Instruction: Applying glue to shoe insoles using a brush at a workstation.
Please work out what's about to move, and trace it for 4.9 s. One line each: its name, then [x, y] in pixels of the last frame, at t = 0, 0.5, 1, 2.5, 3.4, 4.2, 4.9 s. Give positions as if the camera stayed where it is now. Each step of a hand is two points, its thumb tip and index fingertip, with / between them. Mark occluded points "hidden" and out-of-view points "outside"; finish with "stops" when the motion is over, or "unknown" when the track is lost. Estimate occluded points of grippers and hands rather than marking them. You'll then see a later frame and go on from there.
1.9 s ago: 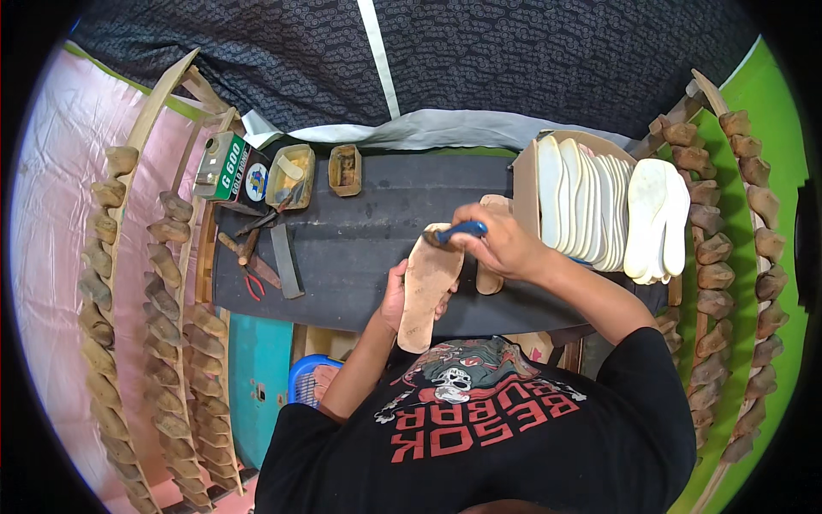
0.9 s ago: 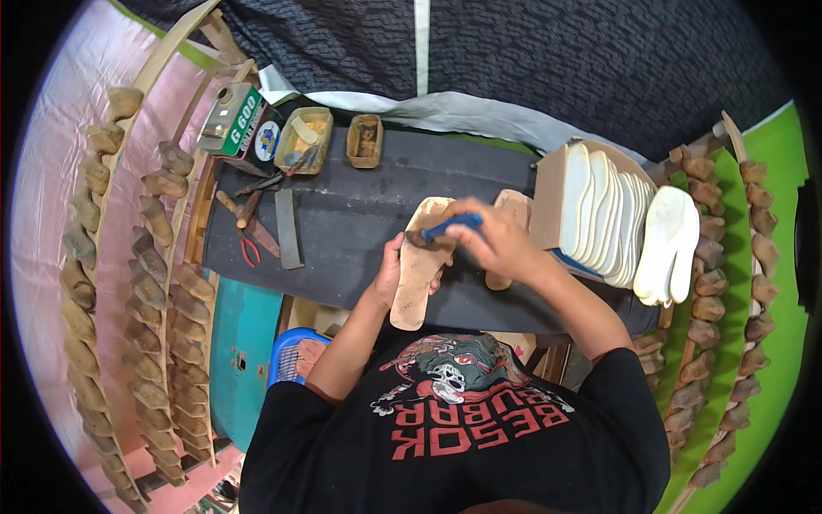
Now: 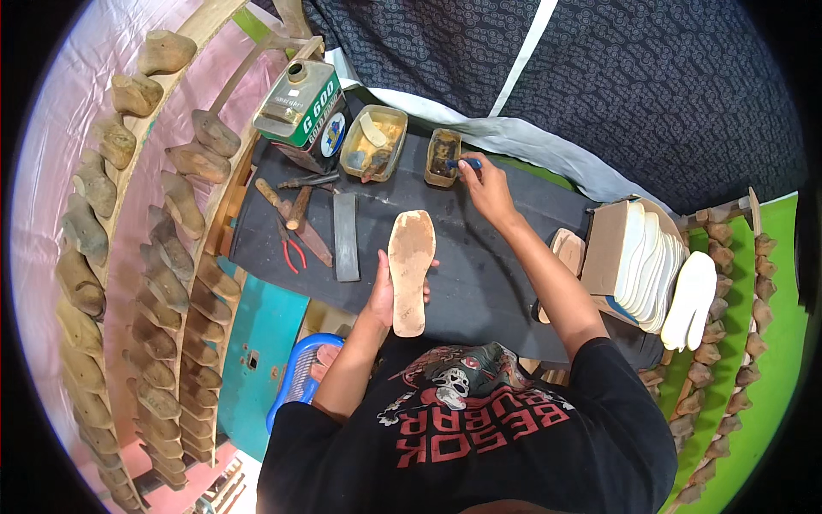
blue-handled glue brush: [462, 164] [480, 176] [483, 254] [510, 251] [509, 285] [530, 255] [470, 300]
tan shoe insole: [410, 271] [421, 251] [454, 248] [481, 267] [493, 266] [499, 274] [459, 269]
left hand: [376, 250]/[429, 252] [391, 225]/[438, 228] [432, 217]/[471, 236] [460, 242]/[495, 260] [468, 248]/[504, 259] [477, 256]/[513, 266] [437, 255]/[468, 254]
right hand: [462, 164]/[464, 159] [491, 175]/[486, 170] [482, 267]/[486, 252] [505, 273]/[509, 256] [506, 304]/[511, 282] [524, 269]/[532, 250] [470, 317]/[472, 294]

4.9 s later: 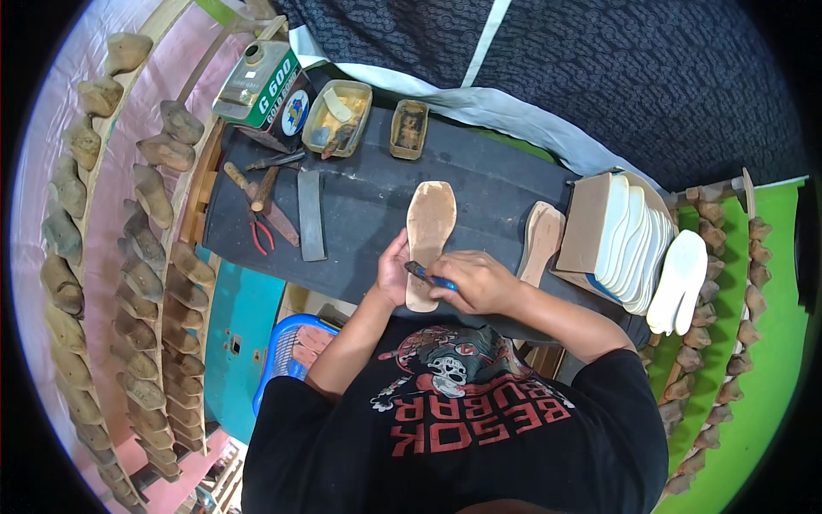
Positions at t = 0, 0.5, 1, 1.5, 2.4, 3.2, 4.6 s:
blue-handled glue brush: [432, 278] [434, 126] [433, 132] [433, 129] [476, 259] [523, 278] [512, 314]
tan shoe insole: [426, 244] [403, 244] [394, 236] [397, 237] [441, 208] [468, 219] [478, 225]
left hand: [404, 230]/[437, 228] [380, 234]/[413, 233] [369, 223]/[402, 224] [372, 223]/[405, 224] [413, 191]/[451, 194] [437, 197]/[479, 203] [452, 205]/[488, 212]
right hand: [432, 295]/[433, 271] [436, 131]/[437, 123] [435, 135]/[436, 129] [437, 129]/[434, 126] [476, 267]/[480, 250] [521, 297]/[527, 280] [507, 320]/[516, 313]

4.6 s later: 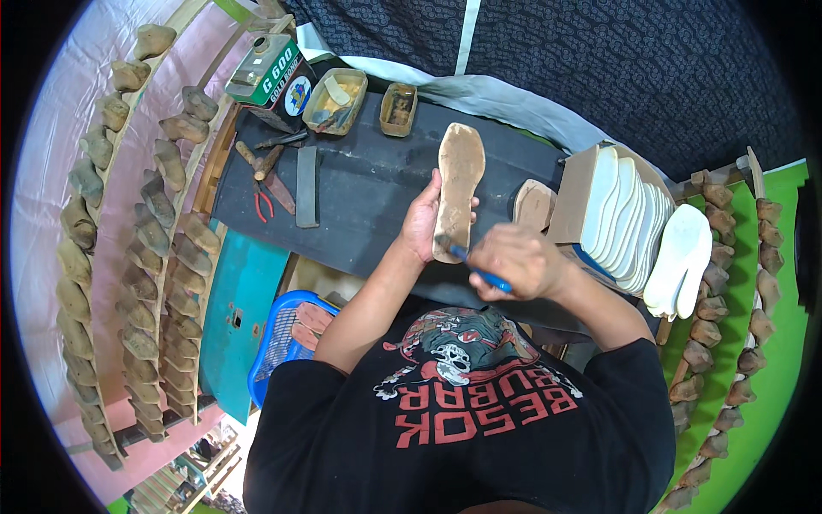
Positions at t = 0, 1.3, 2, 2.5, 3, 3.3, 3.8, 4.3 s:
blue-handled glue brush: [473, 263] [460, 227] [463, 233] [467, 208] [496, 208] [510, 201] [514, 205] [463, 185]
tan shoe insole: [457, 191] [444, 182] [435, 164] [455, 138] [453, 158] [459, 164] [444, 168] [371, 183]
left hand: [430, 171]/[468, 179] [418, 163]/[453, 169] [410, 153]/[446, 149] [411, 129]/[470, 131] [422, 143]/[466, 145] [427, 146]/[471, 151] [413, 151]/[456, 151] [346, 176]/[379, 167]
right hand: [470, 271]/[476, 261] [455, 246]/[459, 231] [464, 228]/[472, 216] [466, 199]/[473, 194] [498, 205]/[505, 198] [511, 196]/[518, 191] [517, 201]/[520, 196] [471, 187]/[473, 176]

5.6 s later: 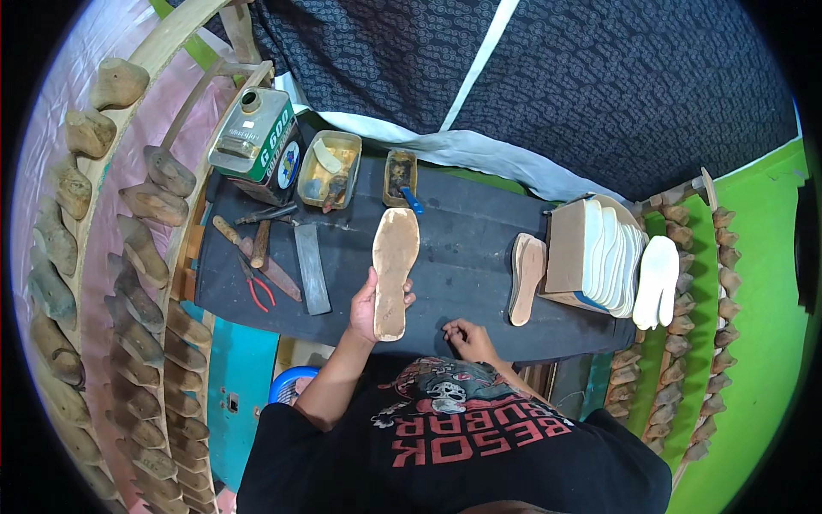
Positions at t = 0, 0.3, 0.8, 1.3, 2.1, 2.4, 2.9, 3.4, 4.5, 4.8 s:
tan shoe insole: [392, 272] [430, 272] [424, 339] [381, 418] [327, 428] [321, 413] [320, 409] [319, 397] stops
left hand: [368, 268]/[396, 258] [404, 267]/[437, 262] [405, 349]/[426, 332] [384, 436]/[371, 417] [330, 429]/[327, 423] [318, 420]/[319, 416] [312, 418]/[315, 413] [359, 427]/[359, 416] [485, 330]/[482, 306] [505, 317]/[498, 291]
right hand: [452, 328]/[447, 324] [473, 288]/[463, 272] [482, 308]/[461, 288] [402, 426]/[375, 408] [334, 429]/[325, 423] [322, 420]/[317, 417] [322, 404]/[327, 403] [380, 419]/[373, 415] [499, 321]/[502, 311] [503, 318]/[519, 293]

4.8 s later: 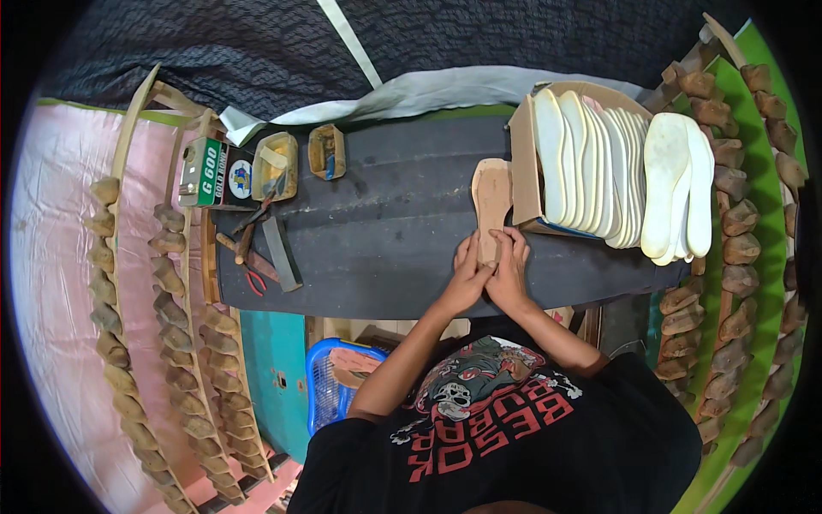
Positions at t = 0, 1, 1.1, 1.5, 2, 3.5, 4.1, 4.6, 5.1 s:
blue-handled glue brush: [330, 164] [330, 164] [330, 164] [332, 164] [338, 156] [375, 137] [387, 184] [426, 173] [432, 180]
tan shoe insole: [491, 211] [399, 221] [384, 232] [339, 248] [337, 246] [345, 240] [384, 244] [412, 253] [412, 250]
left hand: [488, 263]/[478, 233] [377, 217]/[414, 218] [358, 227]/[400, 228] [326, 250]/[354, 246] [325, 245]/[347, 237] [330, 239]/[356, 234] [367, 242]/[399, 241] [391, 252]/[428, 255] [389, 254]/[427, 248]
right hand: [485, 264]/[494, 232] [428, 236]/[437, 207] [409, 221]/[421, 183] [351, 187]/[348, 153] [353, 164]/[354, 151] [415, 135]/[407, 142] [402, 176]/[406, 176] [442, 173]/[446, 160] [443, 178]/[443, 168]

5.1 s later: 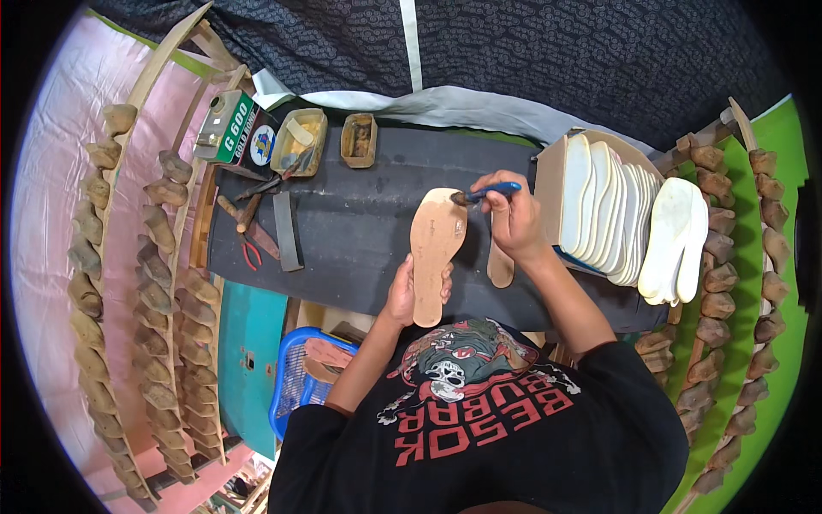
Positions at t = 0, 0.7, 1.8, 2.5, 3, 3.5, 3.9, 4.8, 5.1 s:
blue-handled glue brush: [485, 193] [460, 223] [437, 243] [448, 248] [450, 236] [461, 202] [427, 222] [471, 194] [448, 212]
tan shoe insole: [433, 254] [427, 245] [435, 235] [442, 246] [435, 249] [420, 249] [412, 244] [427, 237] [425, 245]
left hand: [409, 254]/[446, 255] [403, 243]/[441, 247] [413, 224]/[444, 243] [419, 236]/[451, 254] [413, 245]/[449, 253] [397, 243]/[433, 251] [392, 235]/[426, 250] [408, 223]/[438, 242] [408, 233]/[437, 251]
right hand: [488, 193]/[489, 184] [459, 224]/[460, 212] [440, 246]/[444, 234] [449, 250]/[453, 236] [449, 239]/[451, 227] [464, 202]/[468, 190] [424, 225]/[434, 215] [465, 204]/[472, 194] [453, 220]/[458, 207]

